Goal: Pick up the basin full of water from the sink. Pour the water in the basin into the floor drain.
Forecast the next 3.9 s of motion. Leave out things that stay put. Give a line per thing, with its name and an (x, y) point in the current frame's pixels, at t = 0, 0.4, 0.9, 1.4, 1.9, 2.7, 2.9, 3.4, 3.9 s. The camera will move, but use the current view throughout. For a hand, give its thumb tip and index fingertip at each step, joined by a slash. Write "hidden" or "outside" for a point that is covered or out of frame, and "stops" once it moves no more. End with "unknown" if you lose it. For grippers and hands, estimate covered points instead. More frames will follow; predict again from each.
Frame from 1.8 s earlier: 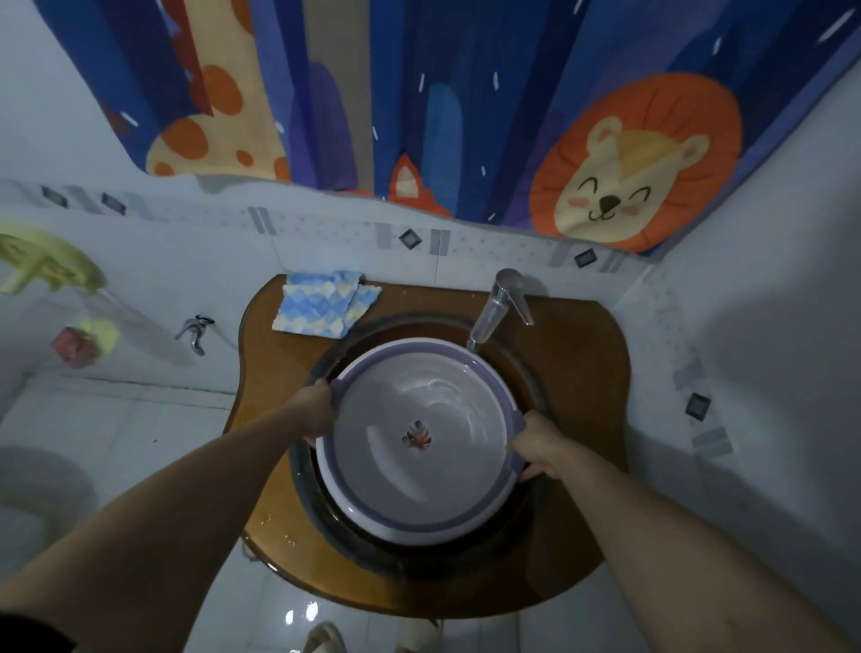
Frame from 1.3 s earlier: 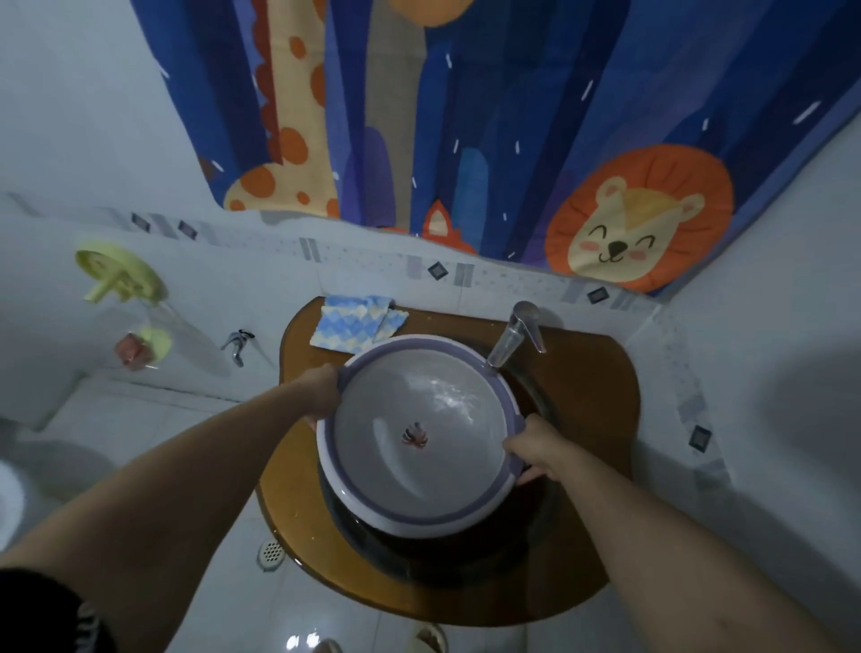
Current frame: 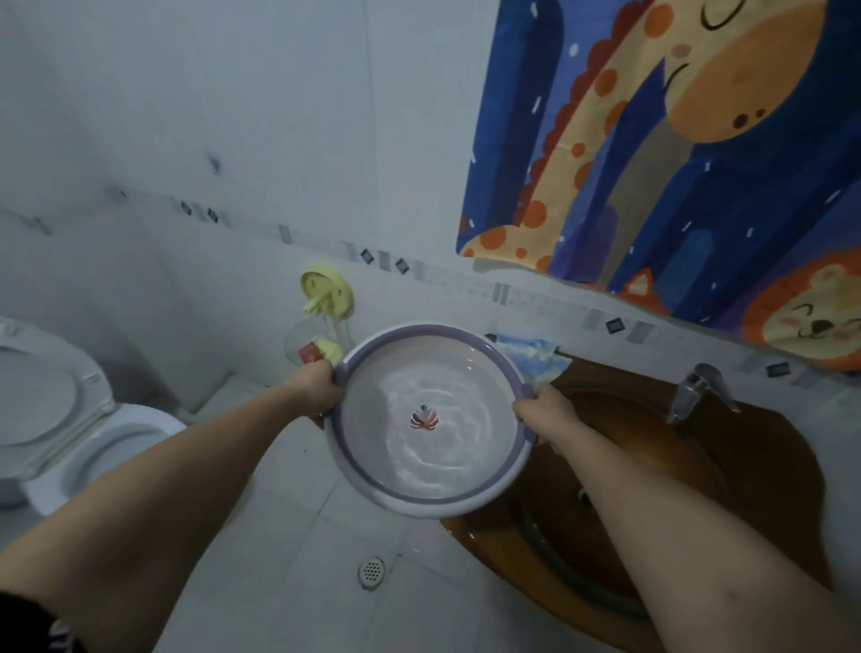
white plastic basin with purple rim: (429, 419) (351, 432) (297, 465) (308, 504) (345, 520) (355, 518) stops
left hand: (344, 381)/(334, 392) (266, 411)/(261, 407) (214, 454)/(208, 452) (240, 506)/(238, 502) (293, 522)/(292, 523) (309, 518)/(309, 517) stops
right hand: (517, 408)/(522, 399) (435, 418)/(446, 414) (371, 443)/(384, 441) (369, 473)/(373, 473) (392, 494)/(395, 495) (398, 497)/(400, 497) stops

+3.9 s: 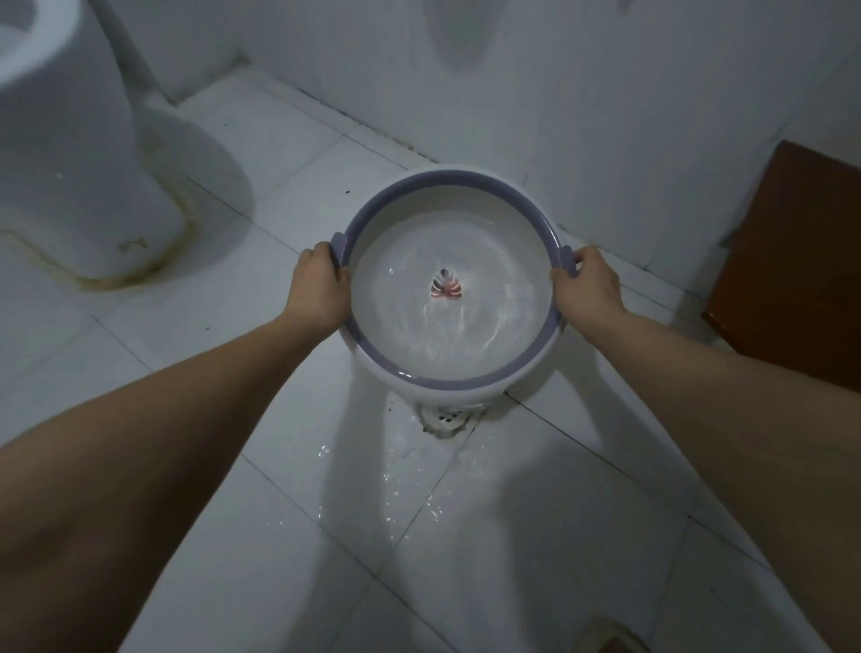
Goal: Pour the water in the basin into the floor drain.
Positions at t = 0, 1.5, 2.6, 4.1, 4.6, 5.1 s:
white plastic basin with purple rim: (451, 284) (460, 301) stops
left hand: (342, 260)/(340, 255) (350, 286)/(345, 282) (352, 288)/(346, 282) (352, 288)/(344, 279) (355, 287)/(347, 281) (354, 294)/(347, 285)
right hand: (561, 255)/(567, 264) (568, 279)/(576, 282) stops

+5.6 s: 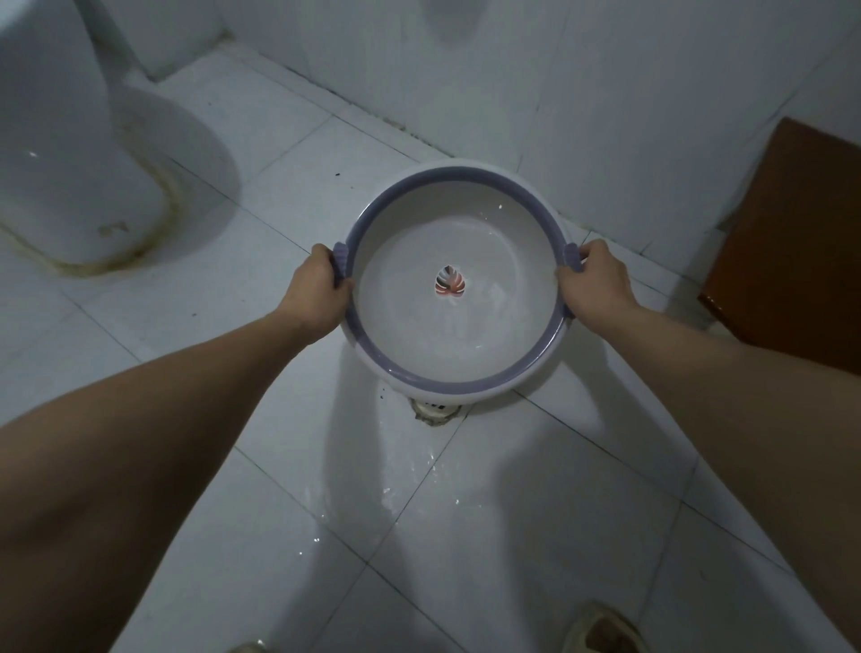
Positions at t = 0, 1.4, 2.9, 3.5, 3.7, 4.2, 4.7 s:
left hand: (343, 276)/(334, 267) (347, 274)/(338, 262) (347, 275)/(338, 263) (346, 275)/(337, 262) (346, 276)/(337, 263) (344, 277)/(335, 265) (359, 314)/(341, 309)
right hand: (568, 260)/(574, 263) (570, 263)/(577, 261) (566, 266)/(572, 261) (569, 263)/(575, 259) (567, 261)/(574, 260) (551, 260)/(574, 258) (545, 247)/(563, 250)

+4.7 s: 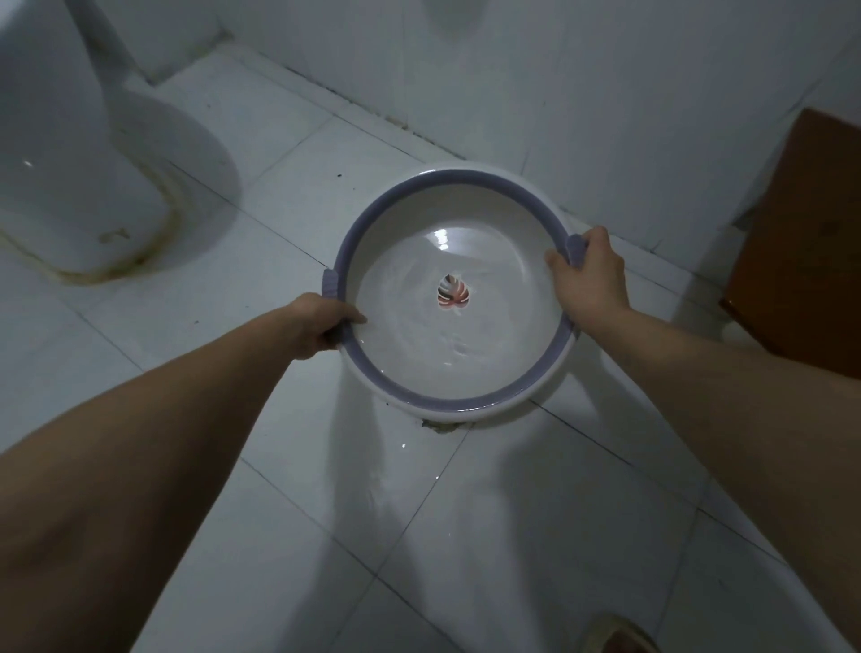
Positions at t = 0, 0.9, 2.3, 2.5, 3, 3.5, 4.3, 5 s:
white plastic basin with purple rim: (453, 291) (455, 278) (457, 276) (459, 275) (457, 270) (452, 268) (446, 262) (449, 271)
left hand: (363, 321)/(345, 316) (356, 318)/(347, 310) (362, 312)/(351, 307) (363, 311)/(352, 304) (360, 310)/(351, 304) (355, 311)/(347, 307) stops
right hand: (555, 249)/(573, 251) (555, 244)/(576, 249) (556, 245)/(578, 249) (558, 246)/(579, 250) (557, 242)/(576, 248) (551, 241)/(568, 250) (543, 235)/(563, 239) (547, 259)/(555, 262)

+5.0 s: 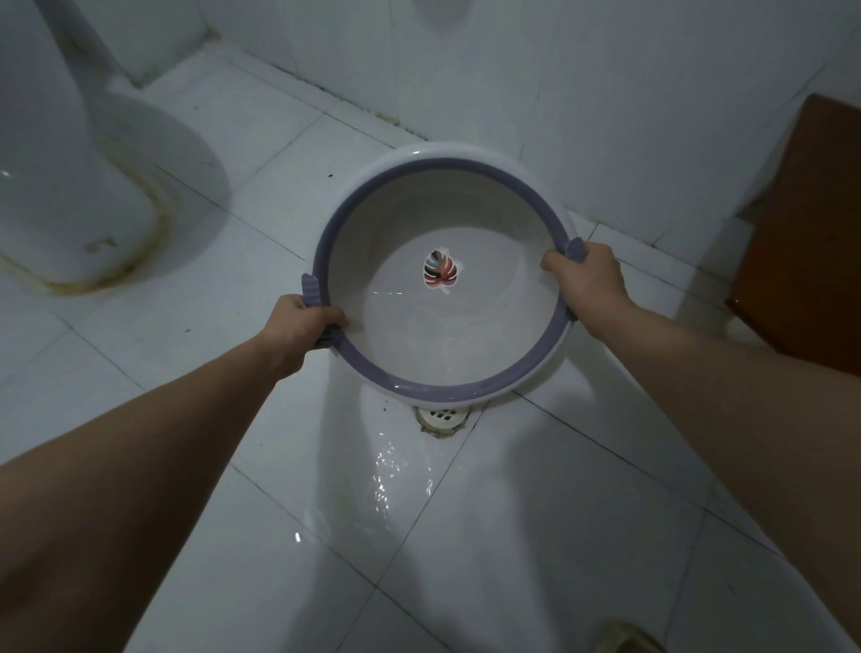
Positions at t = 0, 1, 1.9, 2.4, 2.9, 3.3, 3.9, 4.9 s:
white plastic basin with purple rim: (443, 273) (445, 271) (444, 282) (440, 296) (438, 300) (438, 297) (440, 288) (437, 274)
left hand: (345, 318)/(335, 311) (347, 318)/(338, 307) (353, 333)/(345, 322) (348, 336)/(330, 333) (345, 340)/(325, 339) (344, 337)/(318, 345) (340, 329)/(315, 335) (327, 318)/(308, 327)
right hand: (544, 259)/(552, 262) (546, 256)/(553, 256) (552, 264)/(564, 274) (551, 285)/(568, 309) (549, 286)/(573, 310) (554, 284)/(577, 311) (559, 276)/(584, 302) (569, 266)/(594, 295)

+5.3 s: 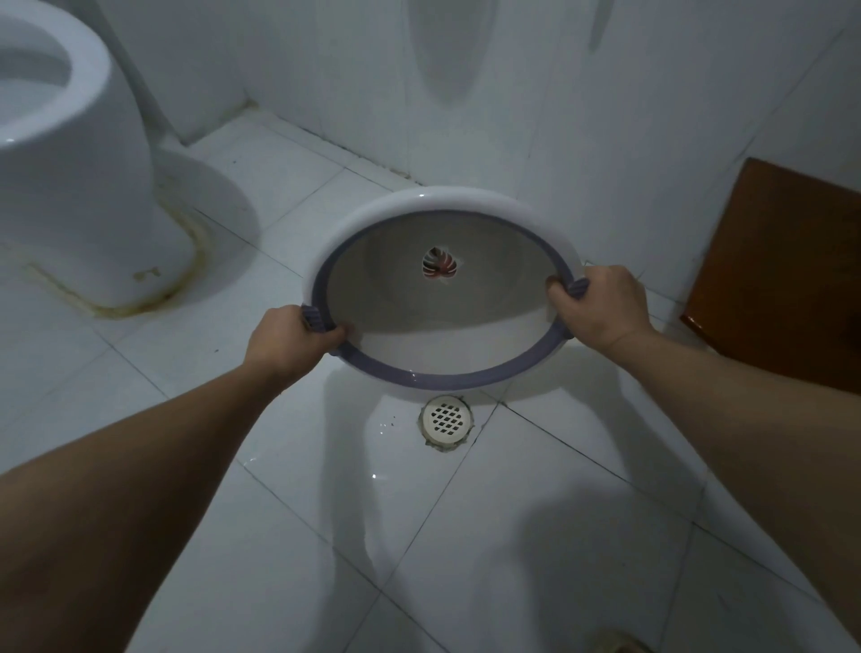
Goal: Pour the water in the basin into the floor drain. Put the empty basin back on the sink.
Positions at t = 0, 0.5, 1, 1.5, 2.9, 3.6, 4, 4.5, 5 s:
white plastic basin with purple rim: (441, 287) (441, 277) (448, 283) (434, 309) hidden hidden hidden hidden hidden
left hand: (344, 325)/(328, 331) (344, 316)/(326, 328) (347, 320)/(333, 334) (323, 265)/(338, 302) unknown
right hand: (553, 282)/(572, 303) (554, 274)/(577, 302) (558, 272)/(570, 297) (548, 260)/(543, 291) unknown

